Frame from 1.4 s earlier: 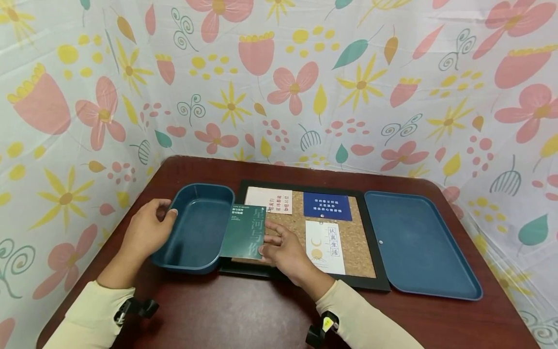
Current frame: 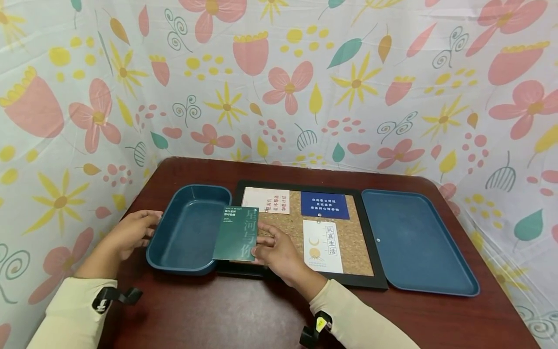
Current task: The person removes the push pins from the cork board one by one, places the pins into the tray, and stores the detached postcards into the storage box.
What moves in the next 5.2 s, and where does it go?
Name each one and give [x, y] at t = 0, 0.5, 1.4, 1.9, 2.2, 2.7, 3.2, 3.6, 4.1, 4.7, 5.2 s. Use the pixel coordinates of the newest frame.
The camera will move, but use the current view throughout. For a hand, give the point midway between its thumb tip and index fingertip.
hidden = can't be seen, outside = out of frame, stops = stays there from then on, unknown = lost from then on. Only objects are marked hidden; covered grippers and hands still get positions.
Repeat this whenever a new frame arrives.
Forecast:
dark green postcard: [236, 234] [234, 234] [226, 233] [222, 235] [220, 235] [217, 234] [212, 236] [209, 237] [210, 238] [205, 244] [205, 244]
right hand: [263, 237] [261, 237] [254, 237] [251, 237] [249, 237] [245, 237] [241, 238] stops

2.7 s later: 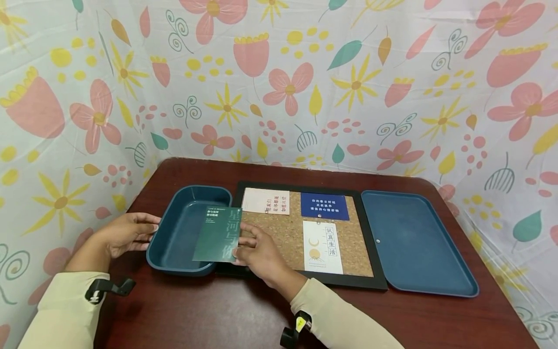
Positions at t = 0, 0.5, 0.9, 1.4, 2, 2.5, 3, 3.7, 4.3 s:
dark green postcard: [218, 235] [214, 236] [210, 237] [212, 239] [206, 244] stops
left hand: [171, 225] [171, 225] [171, 225] [171, 225] [171, 225] [170, 224] [171, 213] [227, 205] [263, 211]
right hand: [245, 238] [242, 238] [238, 239] [235, 239] [235, 239] [239, 239] [245, 240] [262, 229] [279, 215]

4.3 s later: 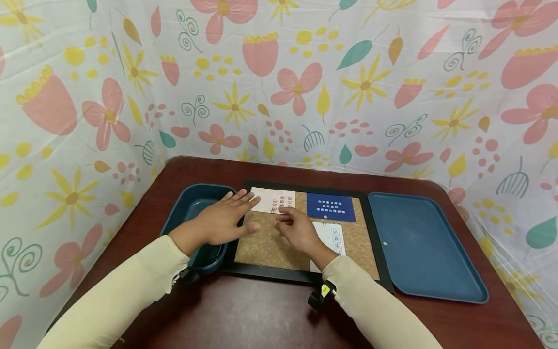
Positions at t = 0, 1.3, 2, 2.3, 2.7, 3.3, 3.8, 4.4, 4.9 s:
right hand: [284, 216] [288, 207] [283, 209] [282, 210] [280, 212] [281, 212] [282, 213] [282, 208] [289, 205]

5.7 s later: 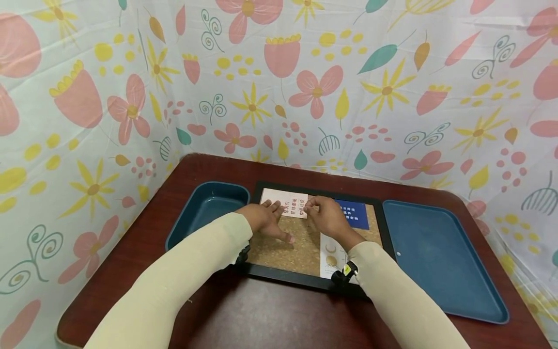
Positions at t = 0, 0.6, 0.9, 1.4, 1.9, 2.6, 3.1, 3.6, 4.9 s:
small metal push pin: [305, 207] [316, 208] [322, 209] [335, 212] [347, 213] [364, 213] [372, 213] [378, 216] [402, 222]
right hand: [314, 209] [325, 209] [332, 210] [344, 212] [356, 214] [374, 213] [382, 214] [388, 215] [412, 220]

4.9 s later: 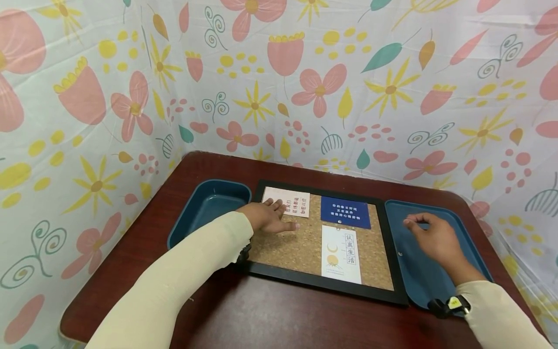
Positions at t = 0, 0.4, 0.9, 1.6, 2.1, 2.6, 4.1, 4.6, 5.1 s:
pale pink postcard with red text: [286, 202] [286, 202] [286, 202] [286, 202] [286, 202] [287, 205] [287, 205] [289, 206] [292, 213]
small metal push pin: [405, 222] [411, 224] [399, 239] stops
right hand: [414, 221] [420, 222] [423, 223] [412, 220] [402, 220] [388, 214] [315, 194] [317, 191] [321, 202]

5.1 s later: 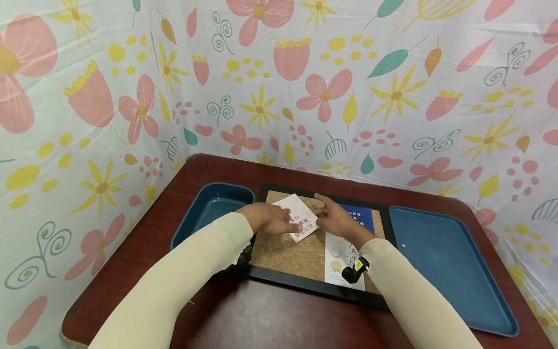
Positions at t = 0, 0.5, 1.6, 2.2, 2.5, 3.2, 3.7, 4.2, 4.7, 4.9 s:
left hand: [305, 225] [308, 221] [287, 195] [248, 192] [231, 190] [203, 201] [201, 210] stops
right hand: [325, 206] [319, 217] [322, 225] [326, 227] [326, 227] [327, 227] [326, 227] [324, 226] [319, 226] [315, 226]

